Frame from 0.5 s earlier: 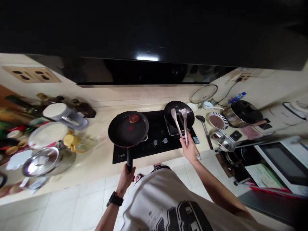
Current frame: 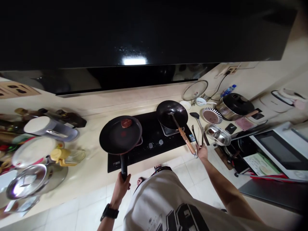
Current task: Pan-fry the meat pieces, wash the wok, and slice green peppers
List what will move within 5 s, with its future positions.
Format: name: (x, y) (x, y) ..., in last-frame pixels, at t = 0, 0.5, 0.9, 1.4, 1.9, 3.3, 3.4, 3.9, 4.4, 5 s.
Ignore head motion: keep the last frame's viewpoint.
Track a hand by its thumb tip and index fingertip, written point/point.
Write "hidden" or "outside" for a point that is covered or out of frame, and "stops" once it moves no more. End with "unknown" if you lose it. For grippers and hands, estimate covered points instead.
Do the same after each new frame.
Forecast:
black wok with wooden handle: (172, 115) (172, 115) (172, 115) (172, 115) (173, 116) outside outside hidden hidden hidden
metal wok spatula: (176, 123) (176, 123) (176, 122) (189, 119) (207, 125) hidden hidden hidden hidden hidden
left hand: (131, 173)/(127, 174) (129, 176)/(121, 173) (148, 168)/(146, 165) (174, 174)/(174, 174) (194, 144)/(190, 146) outside outside outside unknown
right hand: (197, 143)/(199, 144) (191, 138)/(195, 138) (184, 133)/(186, 129) (195, 129)/(192, 131) (213, 133)/(209, 132) (172, 175)/(171, 171) (167, 186)/(167, 181) outside unknown

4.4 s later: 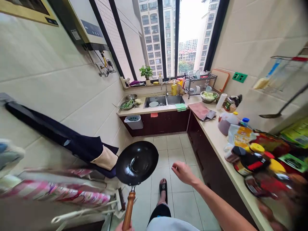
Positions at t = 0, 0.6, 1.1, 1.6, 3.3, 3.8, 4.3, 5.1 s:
black wok with wooden handle: (137, 163) (152, 97) (156, 94) (157, 95) (171, 82) (171, 79) (171, 80) (169, 85)
left hand: (143, 204)/(139, 200) (153, 112)/(151, 114) (156, 103)/(154, 105) (156, 102)/(155, 104) (166, 88)/(165, 92) (167, 86)/(165, 88) (167, 86)/(165, 89) (165, 91)/(164, 94)
right hand: (175, 168)/(175, 172) (178, 116)/(178, 119) unknown

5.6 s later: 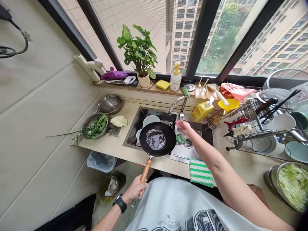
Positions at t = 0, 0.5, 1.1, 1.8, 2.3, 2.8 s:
black wok with wooden handle: (157, 139) (159, 130) (157, 132) (157, 135) stops
left hand: (151, 183)/(145, 182) (155, 168)/(151, 168) (154, 168)/(150, 168) (154, 172)/(151, 173) stops

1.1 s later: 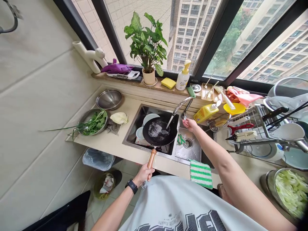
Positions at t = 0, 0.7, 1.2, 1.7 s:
left hand: (156, 169)/(152, 169) (155, 173)/(151, 173) stops

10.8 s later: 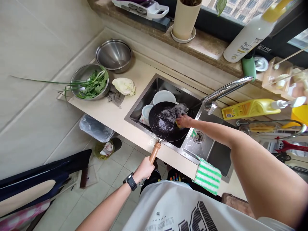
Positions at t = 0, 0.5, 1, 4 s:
black wok with wooden handle: (168, 121) (169, 122) (168, 122) (166, 102)
yellow sponge: (179, 123) (177, 117) (152, 120) (182, 128)
left hand: (154, 168)/(154, 163) (154, 168)/(154, 163) (154, 168)/(155, 163) (134, 155)/(135, 153)
right hand: (178, 118)/(178, 121) (178, 119)/(176, 120) (156, 123)/(152, 122) (216, 101)/(215, 102)

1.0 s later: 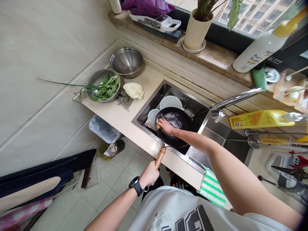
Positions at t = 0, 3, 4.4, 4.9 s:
black wok with wooden handle: (174, 127) (174, 108) (177, 128) (178, 127)
yellow sponge: (158, 124) (188, 134) hidden hidden
left hand: (158, 174)/(159, 169) (140, 158)/(141, 157) (168, 175)/(162, 171) (167, 173)/(163, 170)
right hand: (162, 128)/(158, 126) (224, 109)/(223, 110) unknown

